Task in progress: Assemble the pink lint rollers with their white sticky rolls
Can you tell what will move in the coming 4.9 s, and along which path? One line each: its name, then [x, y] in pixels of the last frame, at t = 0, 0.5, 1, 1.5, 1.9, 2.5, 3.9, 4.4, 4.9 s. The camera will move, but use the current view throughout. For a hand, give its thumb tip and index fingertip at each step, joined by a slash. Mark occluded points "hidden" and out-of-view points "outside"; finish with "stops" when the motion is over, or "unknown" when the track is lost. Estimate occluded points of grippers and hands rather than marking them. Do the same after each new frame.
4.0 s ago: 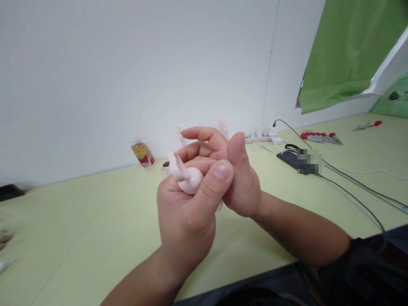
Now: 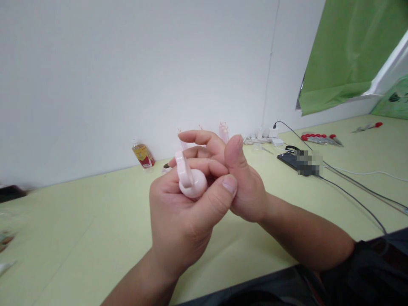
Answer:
pink handle cap with loop: [190, 178] [191, 180] [190, 179] [192, 180] [197, 186] [204, 166] [230, 189] hidden hidden
translucent pink handle tube: hidden hidden hidden hidden hidden hidden [200, 197] [223, 189] [225, 187]
left hand: [232, 180]/[234, 183] [233, 180]/[229, 182] [231, 182]/[228, 184] [233, 182]/[230, 182] [231, 181]/[236, 179] [208, 175]/[203, 176] [197, 182]/[188, 182] [211, 187]/[211, 197] [199, 198]/[191, 199]
right hand: [231, 128]/[175, 138] [233, 137]/[171, 137] [224, 139]/[168, 136] [229, 132]/[171, 139] [244, 122]/[176, 140] [192, 163]/[207, 178] [231, 190]/[233, 187] [227, 195]/[226, 185] [226, 190]/[229, 189]

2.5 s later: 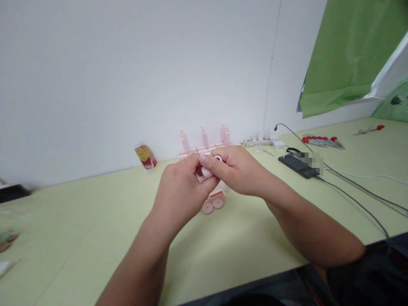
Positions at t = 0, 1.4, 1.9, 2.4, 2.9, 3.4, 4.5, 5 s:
pink handle cap with loop: [208, 166] [232, 190] hidden hidden hidden hidden [231, 193] [231, 193]
translucent pink handle tube: hidden [202, 199] [223, 192] [225, 190] [226, 191] [224, 191] [221, 191] [221, 191]
left hand: [212, 175]/[207, 176] [200, 182]/[192, 182] [214, 187]/[213, 197] [201, 199]/[193, 199] [198, 203]/[195, 199] [198, 193]/[192, 202] [190, 195]/[195, 193] [193, 192]/[196, 189]
right hand: [198, 163]/[212, 177] [233, 191]/[235, 188] [230, 195]/[229, 186] [228, 191]/[231, 190] [229, 192]/[227, 182] [231, 189]/[228, 178] [241, 174]/[242, 181] [237, 184]/[227, 172]

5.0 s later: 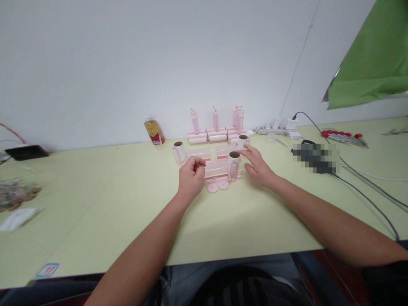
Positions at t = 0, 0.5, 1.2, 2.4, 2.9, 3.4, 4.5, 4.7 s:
white sticky roll: [234, 162] [252, 145] [194, 163] [223, 182] [224, 184] [224, 184] [218, 172] [215, 172]
pink round end cap: [223, 184] [223, 184] [223, 185] [239, 174] [233, 178] [232, 179] [223, 163] [219, 162]
left hand: [201, 168]/[205, 165] [216, 174]/[216, 171] [204, 162]/[195, 156] [231, 194]/[229, 178] [233, 197]/[232, 181] [233, 197]/[232, 180] [226, 181]/[221, 158] [222, 176]/[217, 159]
right hand: [247, 166]/[238, 153] [262, 148]/[263, 146] [229, 197]/[224, 191] [237, 180]/[239, 175] [236, 184]/[235, 179] [236, 184]/[234, 179] [239, 184]/[237, 168] [236, 186]/[232, 171]

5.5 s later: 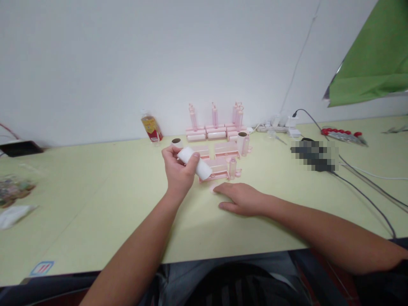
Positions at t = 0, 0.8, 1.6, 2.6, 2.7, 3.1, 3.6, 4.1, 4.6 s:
white sticky roll: [194, 163] [206, 167] [216, 168] [227, 172] [227, 177] [226, 178] [224, 178] [224, 177] [246, 175]
pink round end cap: [179, 154] hidden hidden hidden hidden hidden hidden [224, 197] [250, 196]
pink round end cap: [214, 190] [228, 193] [233, 170] [241, 161] [236, 164] [232, 168] [229, 166] [224, 158] [242, 154]
left hand: [198, 154]/[181, 151] [193, 152]/[187, 167] [202, 155]/[201, 166] [223, 172]/[217, 170] [232, 184]/[228, 176] [236, 192]/[235, 185] [236, 190]/[235, 176] [230, 176]/[231, 184] [218, 175]/[214, 174]
right hand: [222, 206]/[214, 191] [228, 199]/[221, 188] [233, 179]/[234, 162] [244, 168]/[243, 158] [242, 170]/[240, 161] [235, 179]/[233, 167] [233, 186]/[227, 166] [225, 204]/[226, 164] [240, 206]/[245, 161]

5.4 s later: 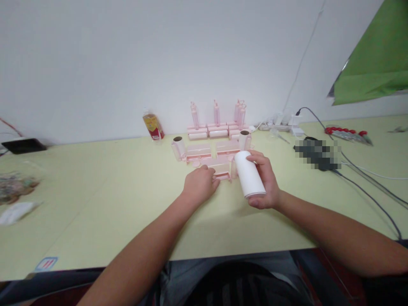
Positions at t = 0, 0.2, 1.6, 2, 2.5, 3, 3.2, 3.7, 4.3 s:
white sticky roll: [249, 174] [250, 176] [231, 182] [232, 184] [234, 182] [236, 181] [236, 181] [232, 179] [230, 183]
pink round end cap: [256, 195] [256, 198] [246, 177] [245, 175] [248, 174] [250, 173] [250, 173] [244, 167] [241, 170]
pink round end cap: [242, 153] [241, 154] hidden [216, 192] [219, 190] [221, 190] [221, 190] [221, 192] [220, 197]
pink lint roller frame: [218, 171] [218, 173] [222, 162] [223, 167] [224, 167] [225, 167] [224, 167] [220, 170] [221, 173]
left hand: [218, 178]/[213, 177] [218, 181]/[211, 181] [214, 162]/[218, 167] [217, 164]/[221, 169] [215, 165]/[221, 167] [215, 166]/[223, 169] [214, 166]/[223, 169] [214, 160]/[222, 168] [216, 164]/[223, 172]
right hand: [248, 206]/[248, 160] [249, 208]/[247, 161] [244, 171]/[221, 178] [241, 168]/[220, 183] [244, 168]/[221, 177] [244, 167]/[224, 173] [244, 168]/[224, 172] [240, 161]/[219, 179] [239, 163]/[217, 186]

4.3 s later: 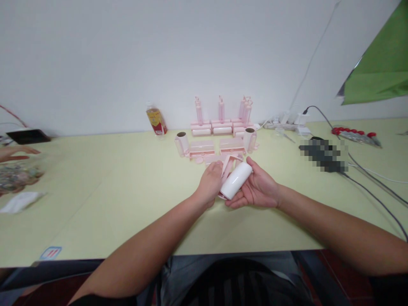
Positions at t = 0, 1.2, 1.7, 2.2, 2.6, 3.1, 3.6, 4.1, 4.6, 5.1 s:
white sticky roll: [236, 180] [240, 193] [240, 196] [239, 198] [239, 198] [238, 200] [238, 197] [240, 194] [241, 200] [239, 203]
pink lint roller frame: [226, 170] [227, 192] [227, 195] [228, 196] [227, 197] [226, 200] [226, 198] [228, 198] [229, 203] [225, 205]
left hand: [221, 160]/[228, 169] [241, 180]/[243, 169] [242, 176]/[243, 172] [243, 174]/[241, 173] [242, 173]/[235, 172] [242, 173]/[236, 173] [239, 174]/[235, 172] [239, 175]/[245, 170] [241, 176]/[246, 175] [244, 176]/[246, 178]
right hand: [245, 160]/[222, 183] [239, 166]/[222, 188] [239, 168]/[222, 187] [238, 169]/[223, 191] [239, 169]/[222, 194] [238, 170]/[223, 199] [240, 169]/[219, 188] [239, 169]/[222, 190] [239, 172]/[221, 197] [240, 177]/[225, 200]

